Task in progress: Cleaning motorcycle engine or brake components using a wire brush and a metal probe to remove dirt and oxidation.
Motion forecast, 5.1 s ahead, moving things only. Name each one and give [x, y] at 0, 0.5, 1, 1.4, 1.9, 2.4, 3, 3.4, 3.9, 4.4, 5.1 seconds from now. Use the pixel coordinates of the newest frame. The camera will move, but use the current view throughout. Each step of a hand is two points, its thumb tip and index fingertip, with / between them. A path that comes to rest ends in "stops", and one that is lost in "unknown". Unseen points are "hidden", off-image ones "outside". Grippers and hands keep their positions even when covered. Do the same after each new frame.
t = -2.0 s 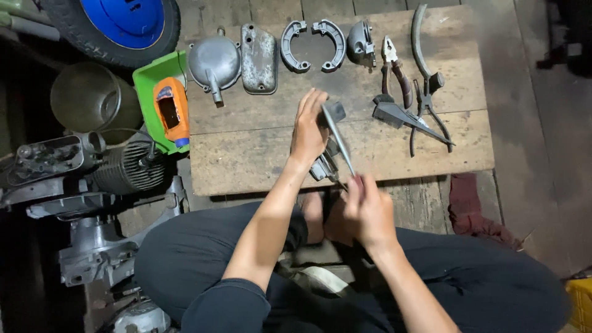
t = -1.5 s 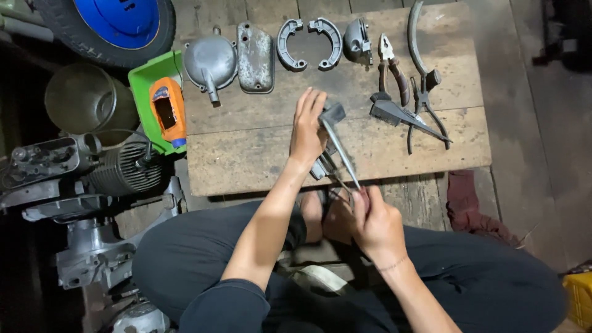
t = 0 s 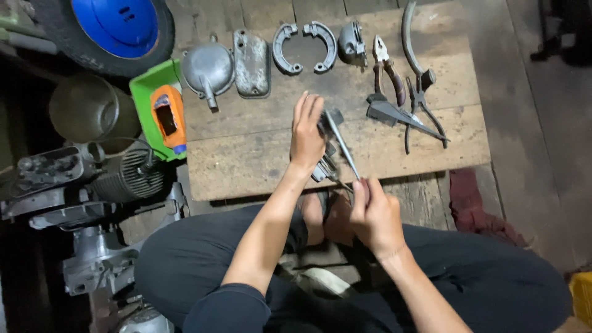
wire brush with red handle: [348, 155] [376, 175] [342, 152] [333, 123] [324, 120] [387, 147] [365, 148] [380, 143] [381, 144] [381, 147] [327, 142]
left hand: [322, 127]/[323, 98] [322, 122]/[322, 96] [324, 115]/[321, 90] [329, 129]/[323, 97] [321, 120]/[319, 95] [312, 117]/[312, 91] [314, 118]/[312, 94] [306, 124]/[305, 116] [315, 124]/[312, 120] [293, 107]/[297, 127] [300, 106]/[301, 128]
right hand: [353, 183]/[359, 194] [386, 207]/[386, 216] [345, 183]/[353, 189] [338, 154]/[341, 159] [330, 149]/[333, 155] [394, 176]/[378, 187] [375, 169]/[349, 184] [392, 162]/[364, 175] [392, 163]/[364, 178] [392, 165]/[365, 179] [339, 163]/[319, 181]

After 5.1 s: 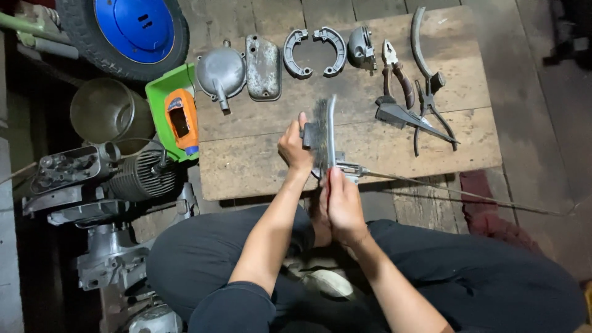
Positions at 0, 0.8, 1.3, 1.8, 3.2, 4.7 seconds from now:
wire brush with red handle: [329, 148] [336, 172] [334, 148] [335, 158] [337, 179] [334, 154]
right hand: [341, 168]/[321, 186] [345, 193]/[333, 213] [339, 166]/[328, 181] [341, 180]/[328, 197] [343, 207]/[336, 218] [342, 177]/[331, 192]

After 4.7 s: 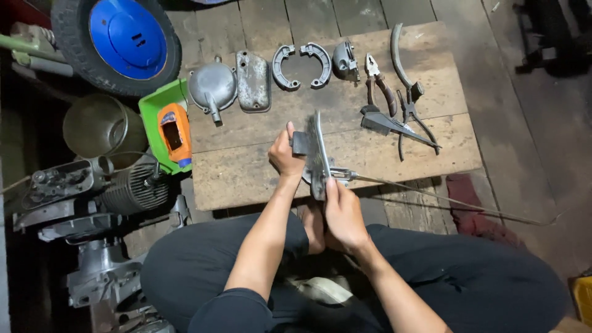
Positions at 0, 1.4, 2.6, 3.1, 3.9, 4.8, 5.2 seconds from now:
right hand: [331, 181]/[322, 197] [335, 193]/[329, 213] [327, 180]/[320, 197] [333, 181]/[328, 195] [336, 189]/[324, 216] [322, 175]/[317, 191] [325, 190]/[323, 201]

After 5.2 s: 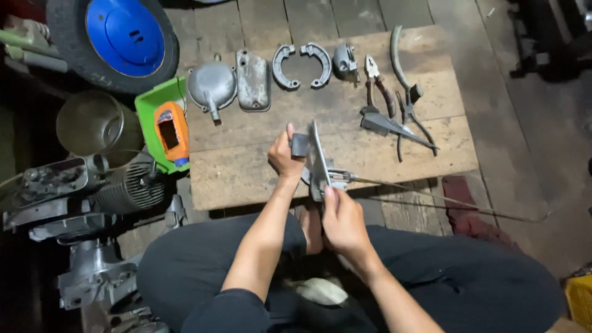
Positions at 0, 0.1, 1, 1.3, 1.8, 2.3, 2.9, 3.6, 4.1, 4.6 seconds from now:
wire brush with red handle: [323, 168] [321, 145] [300, 152] [310, 170] [313, 171] [313, 159] [308, 143] [318, 169] [311, 159] [373, 136]
metal brake pedal assembly with cable: [313, 178] [311, 176] [322, 168] [325, 171] [327, 173] [326, 171] [304, 171] [326, 174] [327, 174] [318, 178]
left hand: [289, 124]/[294, 144] [289, 123]/[293, 143] [289, 131]/[292, 136] [299, 126]/[297, 139] [295, 130]/[297, 143] [297, 129]/[296, 140] [298, 130]/[295, 141] [298, 125]/[296, 141] [303, 141]/[296, 138] [290, 124]/[294, 144]
right hand: [326, 190]/[323, 201] [325, 165]/[321, 175] [301, 177]/[316, 185] [312, 197]/[328, 208] [319, 200]/[331, 211] [315, 187]/[329, 197] [309, 166]/[323, 177] [321, 198]/[335, 209] [312, 183]/[328, 192] [384, 151]/[365, 170]

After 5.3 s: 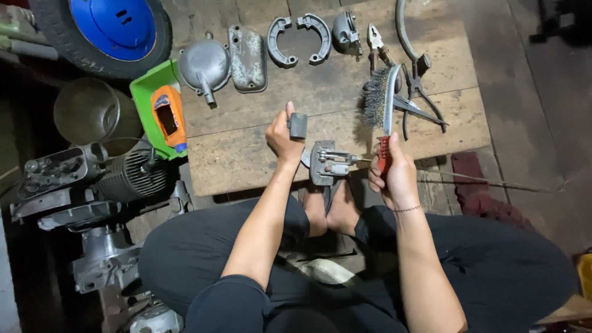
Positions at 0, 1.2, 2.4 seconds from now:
wire brush with red handle: [385, 117] [362, 120] [365, 85]
metal brake pedal assembly with cable: [320, 160] [315, 160] [315, 130]
left hand: [290, 103]/[292, 125] [281, 100]/[275, 118] [292, 117]/[278, 145]
right hand: [399, 131]/[375, 151] [319, 193]/[346, 155] [336, 113]/[352, 128]

